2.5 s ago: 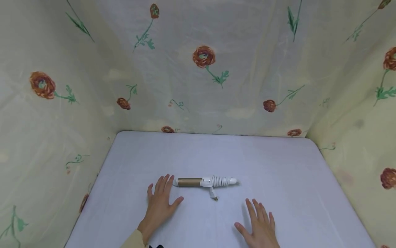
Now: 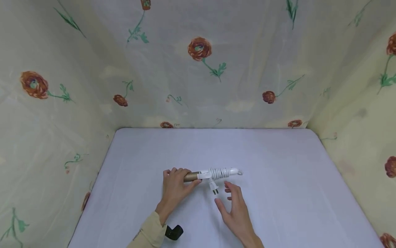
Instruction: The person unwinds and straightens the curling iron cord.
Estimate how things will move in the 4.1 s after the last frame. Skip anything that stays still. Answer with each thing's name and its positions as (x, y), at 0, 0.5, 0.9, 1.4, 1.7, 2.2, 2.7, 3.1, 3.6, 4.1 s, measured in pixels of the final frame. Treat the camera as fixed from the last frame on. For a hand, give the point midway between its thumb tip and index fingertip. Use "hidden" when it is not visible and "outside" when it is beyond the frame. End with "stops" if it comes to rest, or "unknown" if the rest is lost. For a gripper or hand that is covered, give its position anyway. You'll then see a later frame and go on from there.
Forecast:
white and gold curling iron with cord: (205, 175) (209, 176) (207, 180) (205, 184) (204, 188) (201, 187) (202, 184) (203, 178) (204, 175) (203, 174)
left hand: (203, 173) (207, 174) (205, 177) (204, 180) (203, 182) (201, 182) (201, 179) (202, 175) (203, 172) (201, 171)
right hand: (226, 185) (219, 181) (223, 179) (228, 174) (231, 175) (232, 176) (232, 181) (224, 186) (220, 191) (217, 193)

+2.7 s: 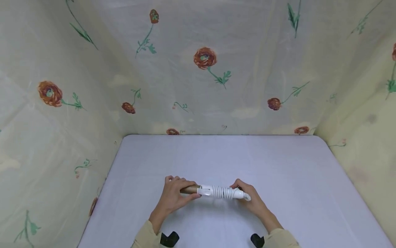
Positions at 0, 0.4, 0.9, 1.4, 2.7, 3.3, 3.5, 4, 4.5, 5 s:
white and gold curling iron with cord: (207, 191) (208, 185) (209, 182) (209, 181) (209, 182) (206, 182) (205, 183) (206, 187) (206, 190) (207, 197)
right hand: (238, 188) (230, 194) (226, 199) (223, 201) (226, 211) (225, 206) (225, 204) (231, 193) (233, 183) (236, 176)

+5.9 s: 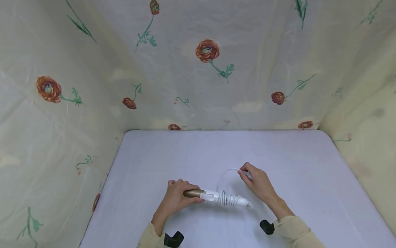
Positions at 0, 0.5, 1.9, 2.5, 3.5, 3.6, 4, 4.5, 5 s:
white and gold curling iron with cord: (210, 196) (211, 195) (208, 181) (209, 181) (211, 183) stops
left hand: (209, 191) (210, 190) (207, 179) (207, 179) (209, 181) stops
right hand: (244, 169) (241, 175) (232, 195) (223, 192) (227, 193) (227, 194) (228, 194) (229, 193) (233, 185)

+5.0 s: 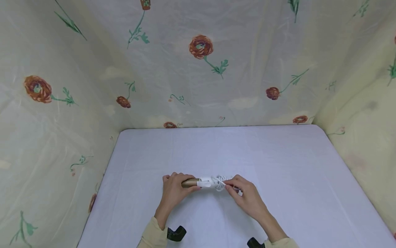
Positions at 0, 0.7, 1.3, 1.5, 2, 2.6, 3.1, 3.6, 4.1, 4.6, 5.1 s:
right hand: (230, 181) (232, 173) (233, 170) (232, 169) (231, 167) (232, 166) (230, 167) (230, 173) (231, 181) (228, 186) (226, 192)

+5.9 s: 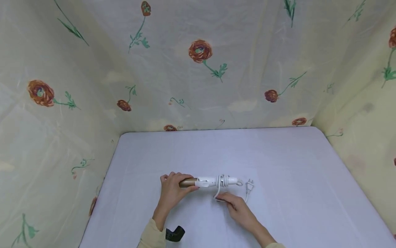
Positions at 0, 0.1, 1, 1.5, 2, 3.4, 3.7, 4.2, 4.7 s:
right hand: (225, 195) (225, 195) (225, 200) (225, 200) (225, 198) (233, 182) (234, 180) (237, 173) (238, 168)

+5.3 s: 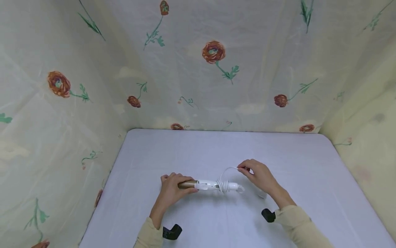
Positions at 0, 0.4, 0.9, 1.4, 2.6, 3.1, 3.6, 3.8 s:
right hand: (242, 168) (239, 170) (239, 176) (239, 181) (222, 198) (226, 199) stops

